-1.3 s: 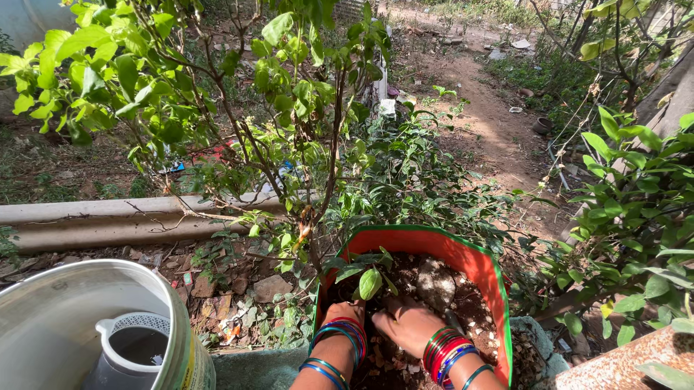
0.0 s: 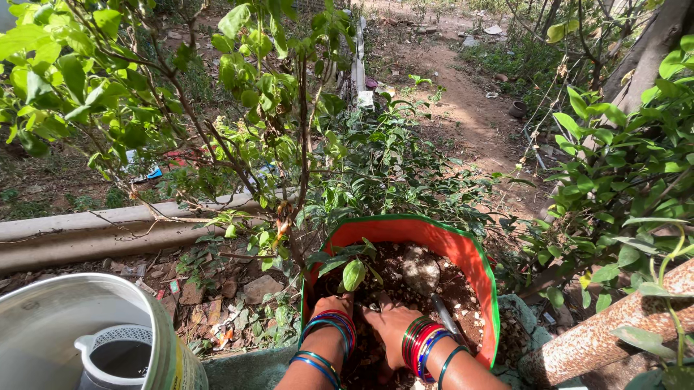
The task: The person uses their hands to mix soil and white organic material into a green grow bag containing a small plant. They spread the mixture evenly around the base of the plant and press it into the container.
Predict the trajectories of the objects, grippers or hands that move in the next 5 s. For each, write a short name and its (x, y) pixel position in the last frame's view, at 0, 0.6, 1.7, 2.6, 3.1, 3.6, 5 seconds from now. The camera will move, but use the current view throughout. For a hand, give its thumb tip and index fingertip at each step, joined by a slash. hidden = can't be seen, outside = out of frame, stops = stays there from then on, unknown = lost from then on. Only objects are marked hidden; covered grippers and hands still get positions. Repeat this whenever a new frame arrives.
handful of soil debris with a yellow scrap: hidden (372, 331) (430, 261) (533, 247) (525, 284) hidden (500, 319)
left hand: (341, 320)/(343, 303) (343, 315)/(344, 310) (408, 284)/(408, 255) (515, 262)/(517, 247) (527, 300)/(523, 289) (517, 310)/(515, 298) (523, 260)/(531, 248)
right hand: (391, 359)/(368, 308) (388, 333)/(367, 316) (420, 281)/(418, 256) (520, 258)/(518, 249) (518, 282)/(517, 286) (502, 298)/(506, 298) (539, 259)/(536, 253)

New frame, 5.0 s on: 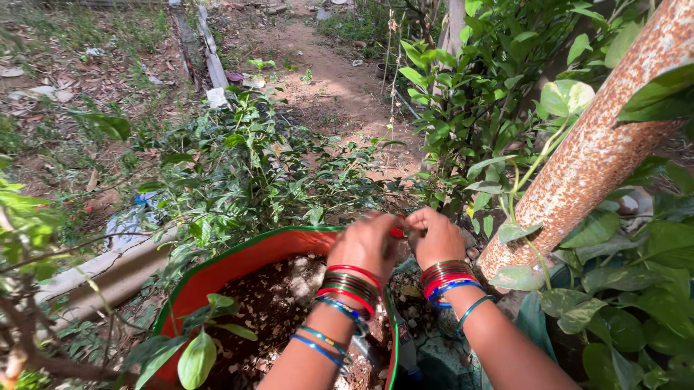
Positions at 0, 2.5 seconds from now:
right hand: (416, 229)/(412, 223) outside/(277, 348)

